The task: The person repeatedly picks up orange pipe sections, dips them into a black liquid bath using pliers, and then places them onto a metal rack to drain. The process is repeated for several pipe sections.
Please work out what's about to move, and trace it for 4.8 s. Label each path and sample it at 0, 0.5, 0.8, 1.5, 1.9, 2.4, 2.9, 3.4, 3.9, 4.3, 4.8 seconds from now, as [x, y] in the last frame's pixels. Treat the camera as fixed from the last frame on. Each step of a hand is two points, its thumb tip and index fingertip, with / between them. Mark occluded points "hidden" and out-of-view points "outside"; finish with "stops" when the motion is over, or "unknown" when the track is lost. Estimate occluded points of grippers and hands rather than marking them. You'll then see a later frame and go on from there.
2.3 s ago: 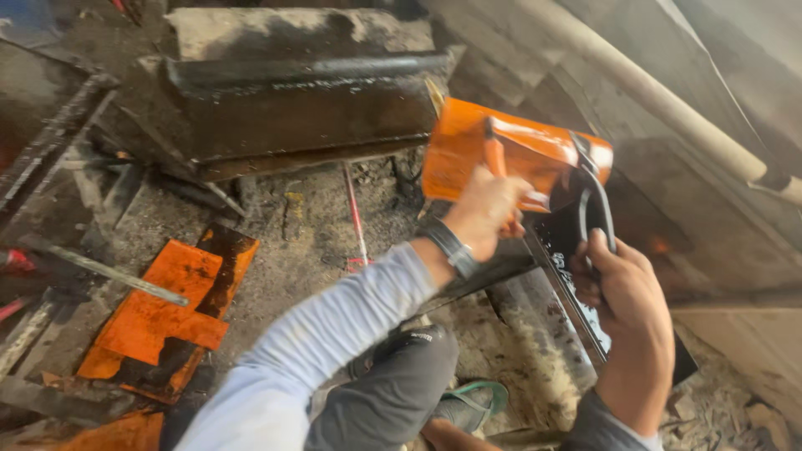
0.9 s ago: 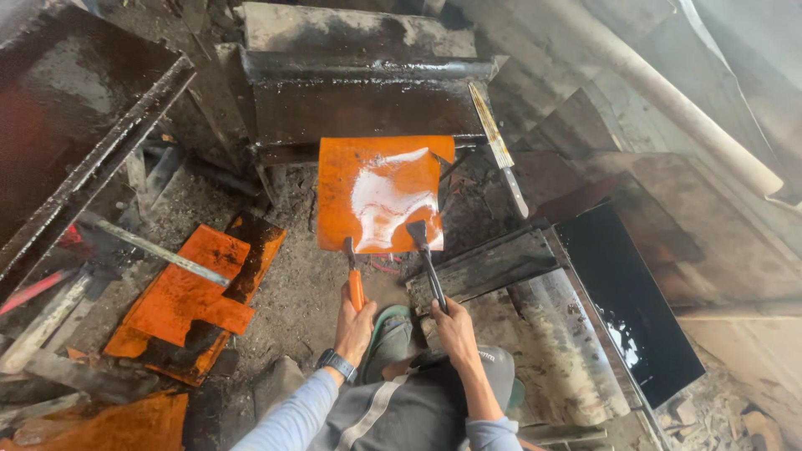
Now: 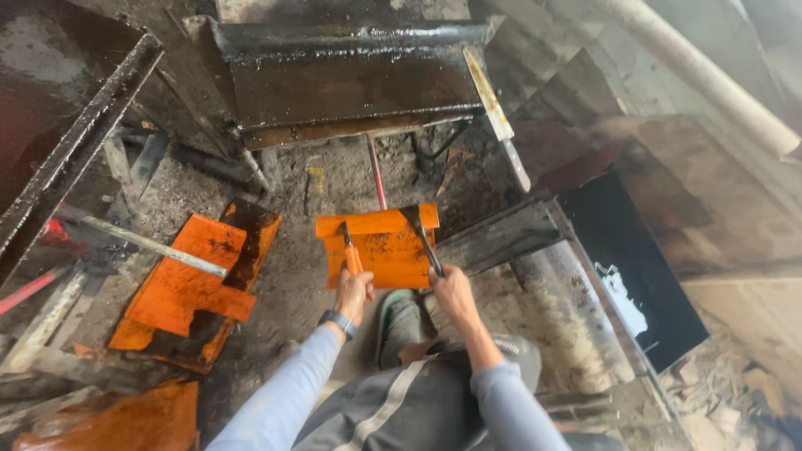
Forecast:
softened orange plastic sheet: [378, 244] [365, 208] [380, 180] [362, 63] [359, 91] [357, 123] [350, 131] [364, 162] [371, 175] [364, 173] [358, 158]
orange-handled pliers: [352, 257] [339, 238] [344, 206] [333, 153] [340, 211] [337, 237] [330, 248] [339, 270] [349, 281] [348, 276] [332, 242]
black flat-jawed tongs: [424, 241] [414, 216] [465, 182] [445, 147] [434, 198] [479, 153] [460, 119] [455, 162] [454, 176] [448, 161] [470, 200]
left hand: [370, 269]/[364, 267] [363, 247]/[358, 247] [368, 213]/[367, 222] [364, 177]/[355, 177] [361, 234]/[352, 220] [356, 260]/[350, 245] [346, 270]/[343, 265] [356, 291]/[350, 280] [364, 300]/[355, 283] [363, 296]/[356, 283] [349, 265]/[346, 249]
right hand: [431, 266]/[435, 273] [423, 237]/[428, 244] [482, 210]/[486, 226] [455, 192]/[450, 203] [448, 232]/[440, 243] [491, 182]/[479, 192] [462, 130]/[455, 145] [460, 197]/[463, 204] [457, 208]/[458, 216] [454, 194]/[457, 204] [478, 228]/[463, 235]

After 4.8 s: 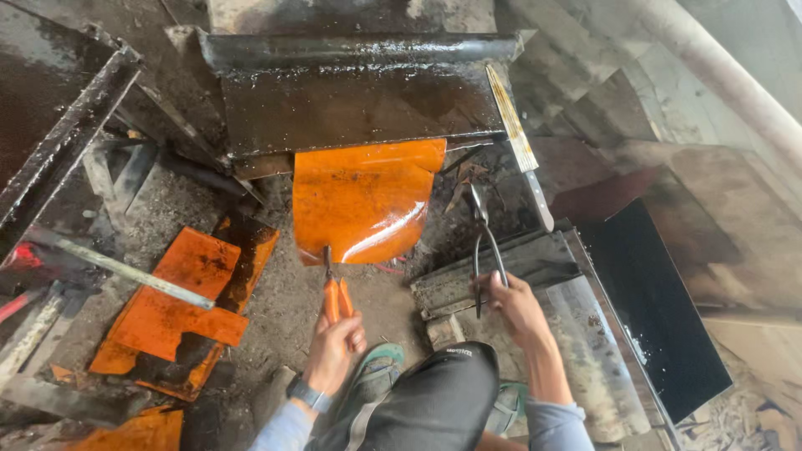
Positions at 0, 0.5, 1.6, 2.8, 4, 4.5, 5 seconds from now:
softened orange plastic sheet: [363, 200] [358, 190] [335, 171] [384, 166] [378, 172] [422, 187] [397, 152]
orange-handled pliers: [335, 294] [307, 291] [212, 210] [423, 249] [391, 260] [409, 269] [368, 195]
black flat-jawed tongs: [484, 244] [458, 224] [458, 203] [478, 204] [467, 221] [486, 255] [455, 190]
left hand: [354, 321]/[349, 301] [320, 325]/[322, 298] [211, 238]/[216, 231] [437, 276]/[420, 247] [401, 273]/[391, 260] [405, 295]/[399, 267] [368, 218]/[356, 194]
right hand: [493, 276]/[476, 283] [464, 254]/[452, 259] [461, 243]/[456, 243] [480, 229]/[468, 241] [468, 251]/[454, 260] [479, 281]/[466, 287] [443, 218]/[433, 230]

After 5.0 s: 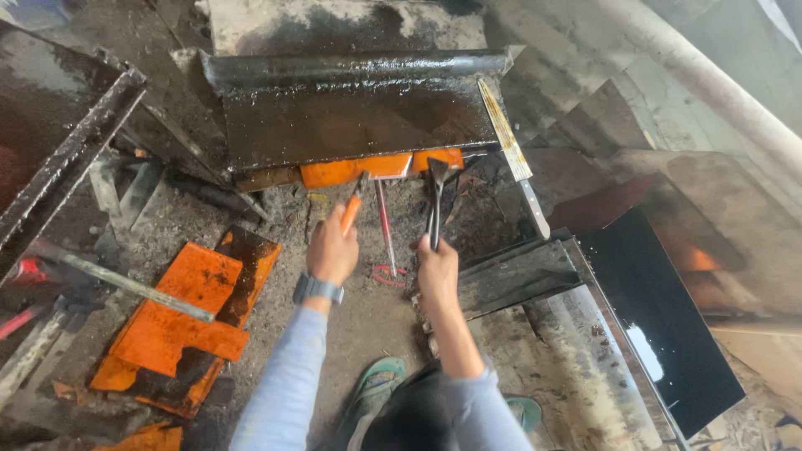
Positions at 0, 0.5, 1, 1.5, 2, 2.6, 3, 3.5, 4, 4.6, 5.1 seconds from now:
softened orange plastic sheet: [380, 167] [369, 159] [329, 166] hidden hidden hidden hidden hidden hidden hidden hidden
orange-handled pliers: [352, 208] [342, 252] [331, 298] [334, 301] [326, 307] [321, 314] [324, 318] [327, 318] [348, 285] [513, 332] [497, 331]
black flat-jawed tongs: [436, 204] [422, 219] [406, 203] [370, 208] [369, 211] [371, 210] [372, 210] [367, 203] [413, 242] [493, 296] [474, 298]
red and silver jack lever: [386, 228] [386, 228] [386, 228] [386, 228] [386, 228] [386, 228] [386, 228] [386, 228] [386, 228] [386, 228] [420, 150]
left hand: [351, 231]/[340, 207] [352, 272]/[332, 248] [340, 319]/[322, 296] [345, 321]/[339, 308] [336, 331]/[333, 316] [332, 338]/[327, 323] [331, 341]/[327, 325] [335, 339]/[332, 324] [341, 292]/[350, 299] [369, 251]/[370, 254] [374, 206]/[375, 217]
right hand: [423, 232]/[414, 243] [422, 255]/[416, 272] [408, 236]/[406, 254] [376, 245]/[378, 258] [374, 247]/[372, 262] [373, 249]/[372, 260] [376, 247]/[370, 258] [368, 232]/[366, 249] [415, 277]/[408, 289] [496, 331]/[493, 333] [481, 336]/[479, 338]

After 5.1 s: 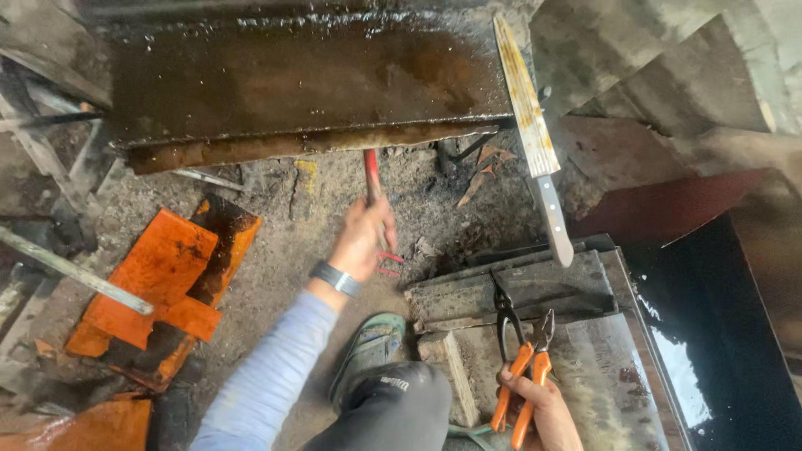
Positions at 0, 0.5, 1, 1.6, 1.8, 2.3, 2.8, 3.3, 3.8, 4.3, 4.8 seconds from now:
orange-handled pliers: [533, 370] [523, 362] [517, 356] [510, 352] [486, 341] [468, 309] [469, 332] [471, 312] [468, 329] [465, 330] [481, 385]
black flat-jawed tongs: [506, 319] [497, 321] [492, 315] [486, 309] [461, 299] [447, 257] [448, 278] [455, 254] [457, 270] [456, 266] [525, 347]
red and silver jack lever: [373, 188] [375, 195] [355, 197] [364, 197] [365, 197] [379, 194] [348, 193] [343, 176] [357, 170] [352, 174] [451, 292]
left hand: [377, 196]/[379, 210] [392, 231]/[388, 228] [388, 232]/[384, 238] [383, 243]/[376, 232] [379, 230]/[377, 228] [402, 242]/[389, 239] [363, 224]/[355, 224] [358, 230]/[355, 237] [373, 210]/[367, 224] [367, 225]/[361, 224] [473, 405]/[479, 370]
right hand: [510, 375]/[509, 373] [502, 370]/[502, 370] [497, 365]/[496, 370] [490, 367]/[488, 367] [467, 355]/[467, 355] [445, 331]/[450, 334] [447, 355]/[449, 348] [447, 340]/[452, 344] [442, 352]/[447, 356] [442, 347]/[446, 351] [467, 393]/[474, 380]

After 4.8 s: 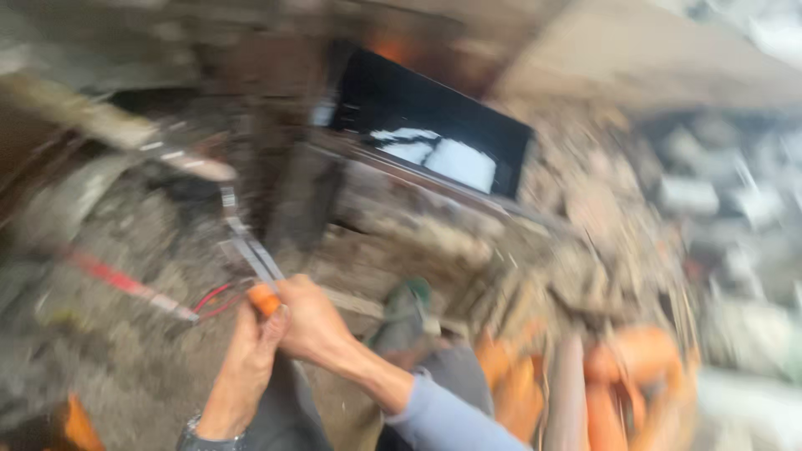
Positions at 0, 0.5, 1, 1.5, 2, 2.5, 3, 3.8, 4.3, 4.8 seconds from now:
orange-handled pliers: [262, 298] [531, 310] [583, 346] [605, 354] [593, 364] [594, 362] [595, 362] [590, 335] [353, 232] [333, 206]
black flat-jawed tongs: [251, 248] [559, 271] [602, 343] [611, 362] [600, 375] [601, 372] [603, 373] [604, 347] [378, 243] [357, 214]
split orange pipe section: hidden outside outside outside outside outside outside [721, 438] [576, 167] [455, 94]
left hand: [269, 314]/[267, 289] [534, 320]/[536, 316] [597, 370]/[592, 358] [611, 381]/[606, 366] [603, 390]/[594, 376] [602, 389]/[595, 376] [603, 391]/[597, 376] [608, 362]/[598, 348] [394, 247]/[392, 248] [367, 222]/[365, 226]
right hand: [248, 315]/[248, 303] [522, 346]/[541, 312] [569, 412]/[588, 390] outside outside outside outside outside [607, 192]/[601, 187] [495, 102]/[491, 102]

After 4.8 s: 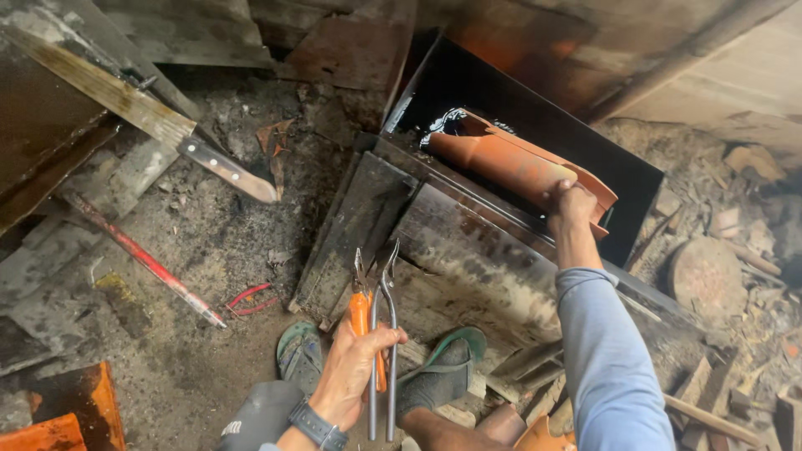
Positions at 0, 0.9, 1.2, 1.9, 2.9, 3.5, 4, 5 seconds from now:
orange-handled pliers: [361, 307] [310, 321] [146, 433] outside hidden outside outside outside
black flat-jawed tongs: [385, 319] [311, 277] [198, 328] outside outside outside outside outside
split orange pipe section: [520, 167] [375, 239] stops
left hand: [393, 333]/[392, 332] [333, 330]/[323, 306] [169, 437]/[158, 409] outside outside outside outside outside
right hand: [566, 180]/[560, 180] [362, 381]/[350, 334] [268, 367]/[256, 359] outside outside outside outside outside

